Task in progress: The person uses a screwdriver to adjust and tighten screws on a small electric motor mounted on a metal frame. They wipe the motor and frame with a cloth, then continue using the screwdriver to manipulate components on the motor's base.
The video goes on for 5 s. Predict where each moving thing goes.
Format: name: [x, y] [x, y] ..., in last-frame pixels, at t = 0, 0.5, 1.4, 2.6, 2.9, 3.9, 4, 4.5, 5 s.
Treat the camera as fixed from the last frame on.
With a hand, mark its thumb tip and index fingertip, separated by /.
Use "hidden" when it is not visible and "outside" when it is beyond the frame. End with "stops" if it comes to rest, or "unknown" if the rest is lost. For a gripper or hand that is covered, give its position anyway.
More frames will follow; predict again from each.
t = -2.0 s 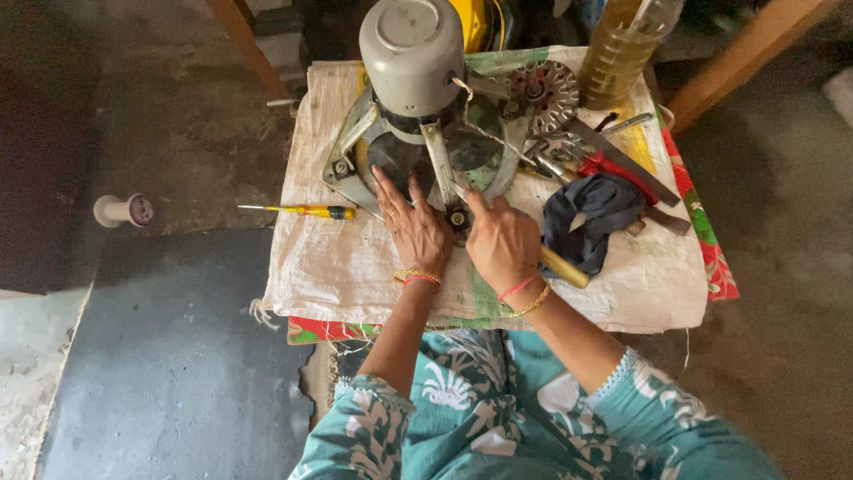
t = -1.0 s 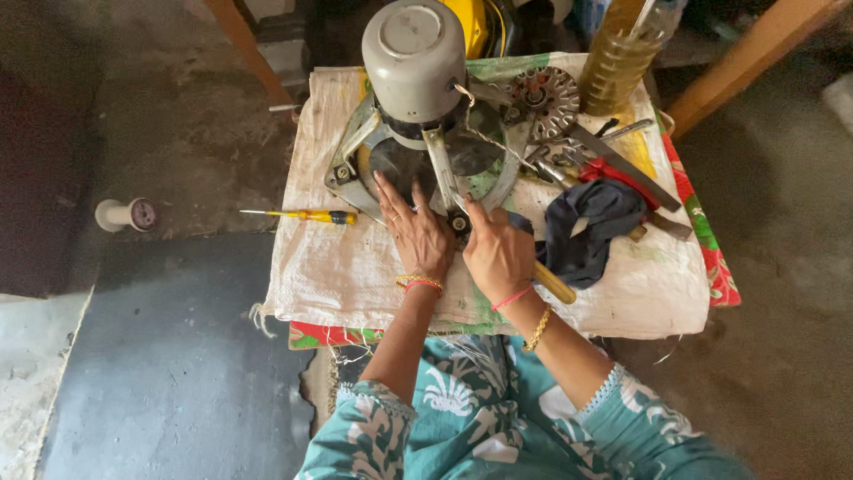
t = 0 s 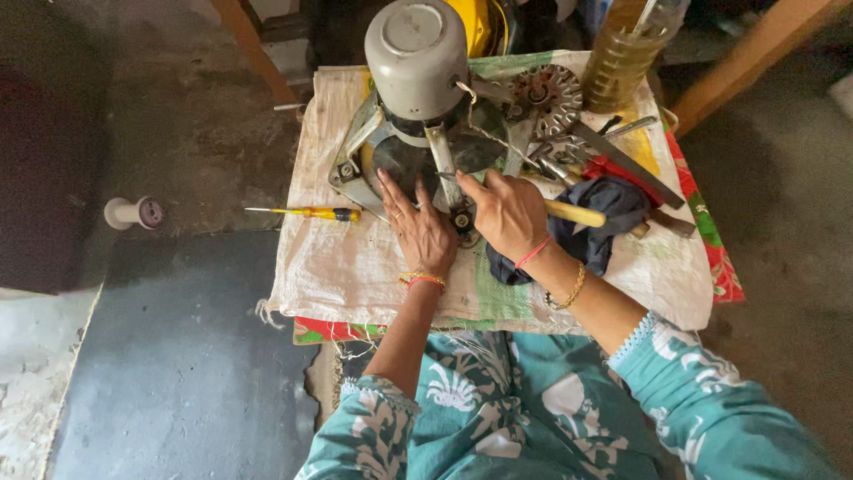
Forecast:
knife with pale yellow handle: [565, 211] [566, 210] [629, 131] stops
dark navy cloth: [592, 229] [592, 229] [589, 217] [496, 216] [468, 214] [558, 234] [562, 215] [548, 215] [552, 229]
right hand: [485, 197]/[463, 177] [485, 195]/[460, 176] [521, 242]/[506, 226] [497, 202]/[497, 178] [445, 162]/[442, 146] [558, 192]/[553, 182] [556, 168]/[554, 151] [492, 226]/[471, 203] [511, 258]/[484, 243]

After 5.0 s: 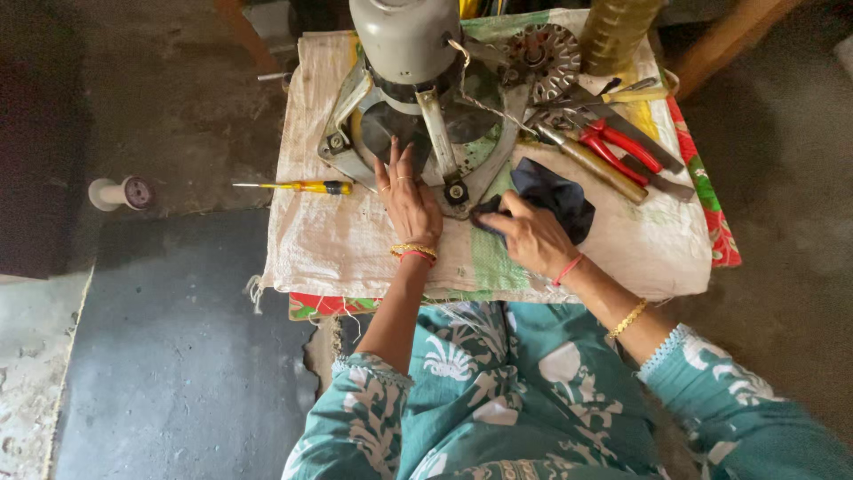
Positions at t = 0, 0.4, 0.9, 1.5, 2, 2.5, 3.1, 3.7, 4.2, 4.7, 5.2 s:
grey fan motor on metal frame: [414, 89] [414, 89] [414, 89] [414, 89] [414, 89] [416, 83] [421, 86] [415, 88] [426, 75] [450, 86] [435, 102]
dark navy cloth: [549, 200] [519, 196] [517, 204] [535, 188] [557, 188] [567, 164] [578, 174] stops
left hand: [417, 186]/[412, 145] [369, 180]/[362, 166] [376, 177]/[371, 163] [379, 174]/[375, 163] [394, 173]/[379, 165] [438, 89]/[385, 94] [440, 92]/[442, 127] [438, 87]/[432, 134] [400, 75]/[369, 115] [390, 49]/[379, 80] [380, 69]/[375, 85]
right hand: [507, 231]/[479, 217] [437, 211]/[423, 184] [437, 226]/[431, 192] [486, 199]/[472, 177] [524, 216]/[515, 217] [531, 196]/[545, 157] [537, 114]/[559, 73] [467, 58]/[469, 68] [472, 103]/[471, 94] [459, 124]/[461, 117] [440, 130]/[448, 129]

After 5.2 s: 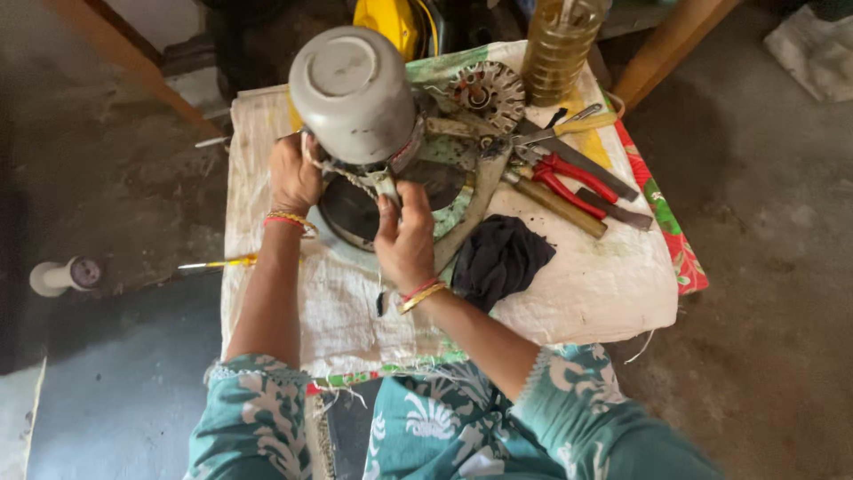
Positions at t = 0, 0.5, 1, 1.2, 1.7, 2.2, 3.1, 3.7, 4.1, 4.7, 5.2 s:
knife with pale yellow handle: [578, 124] [609, 120] [618, 121] [640, 132] [541, 205] [596, 267] [569, 304] [566, 311] [562, 320] [566, 298] [577, 289]
dark navy cloth: [500, 260] [500, 260] [509, 292] [515, 277] [545, 245] [576, 296] stops
left hand: [313, 132]/[313, 145] [419, 244]/[351, 208] [484, 291]/[453, 252] [519, 301]/[508, 246] [572, 266]/[568, 235] [351, 213]/[309, 193] stops
right hand: [381, 197]/[389, 194] [560, 158]/[552, 130] [566, 153]/[566, 134] [573, 145]/[573, 132] [551, 208]/[532, 186] [522, 257]/[492, 236] [503, 270]/[480, 235] [495, 271]/[484, 243] [492, 280]/[474, 252] [499, 268]/[490, 244] [503, 259]/[490, 233]

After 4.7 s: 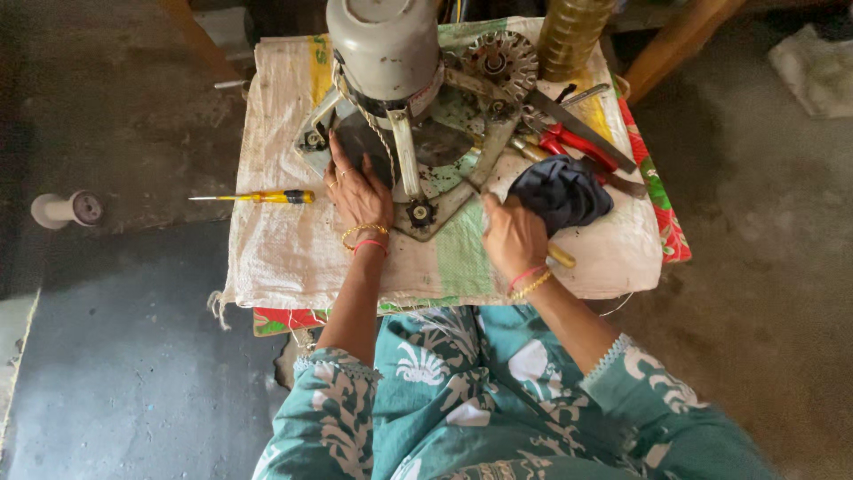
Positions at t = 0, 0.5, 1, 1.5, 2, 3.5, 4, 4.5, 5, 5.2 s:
knife with pale yellow handle: [557, 253] [568, 245] [578, 222] [578, 221] [592, 200] [595, 176] [588, 153] [563, 73] [539, 56] [536, 78]
right hand: [497, 223]/[491, 200] [501, 215]/[492, 190] [506, 198]/[505, 182] [514, 186]/[507, 173] [525, 182]/[514, 175] [524, 168]/[512, 159] [510, 152]/[513, 158] [500, 119]/[507, 127] [487, 118]/[495, 123] [489, 132]/[496, 137]

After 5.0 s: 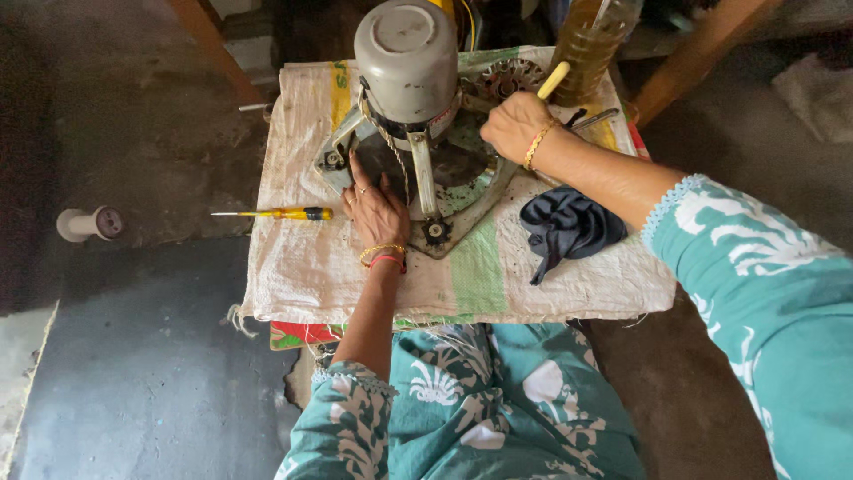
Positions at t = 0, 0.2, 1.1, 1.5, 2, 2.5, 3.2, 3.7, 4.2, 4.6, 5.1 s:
knife with pale yellow handle: [550, 83] [547, 103] [603, 234] [598, 219] [591, 219] [596, 213] [540, 168] [585, 108] [543, 99] [558, 111] [579, 149]
left hand: [384, 177]/[346, 152] [386, 177]/[347, 151] [385, 177]/[347, 151] [384, 177]/[346, 152] [384, 178]/[346, 151] [391, 178]/[348, 153] [402, 187]/[374, 166] [409, 186]/[383, 166] [408, 187]/[388, 171] stops
right hand: [500, 140]/[507, 145] [502, 153]/[508, 158] [543, 207]/[534, 193] [534, 200]/[530, 183] [527, 199]/[521, 183] [532, 194]/[529, 178] [538, 175]/[536, 163] [513, 138]/[508, 141] [490, 144]/[494, 152] [498, 147]/[498, 149] [509, 164]/[508, 166]

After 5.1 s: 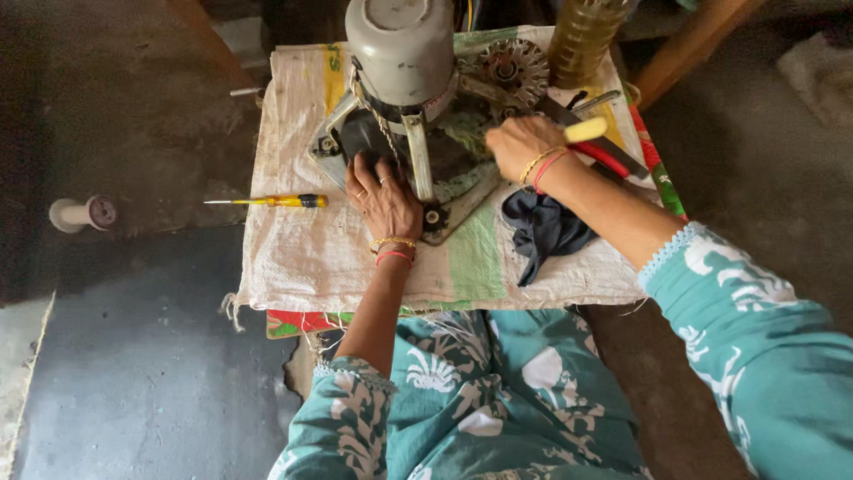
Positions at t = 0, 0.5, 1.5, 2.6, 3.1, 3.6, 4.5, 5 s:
knife with pale yellow handle: [580, 131] [586, 215] [549, 267] [558, 269] [556, 292] [553, 287] [618, 268] [624, 274]
dark navy cloth: [546, 227] [546, 227] [546, 227] [546, 227] [546, 227] [546, 227] [546, 227] [555, 199]
left hand: [400, 176]/[383, 156] [397, 170]/[382, 156] [397, 174]/[385, 162] [397, 175]/[388, 161] [397, 172]/[387, 162] [401, 173]/[390, 165] [395, 169]/[378, 156] [547, 239]/[537, 198]
right hand: [507, 147]/[506, 149] [511, 187]/[499, 173] [483, 224]/[481, 211] [483, 233]/[484, 227] [484, 255]/[472, 232] [482, 256]/[474, 238] [557, 225]/[551, 209] [562, 220]/[550, 207]

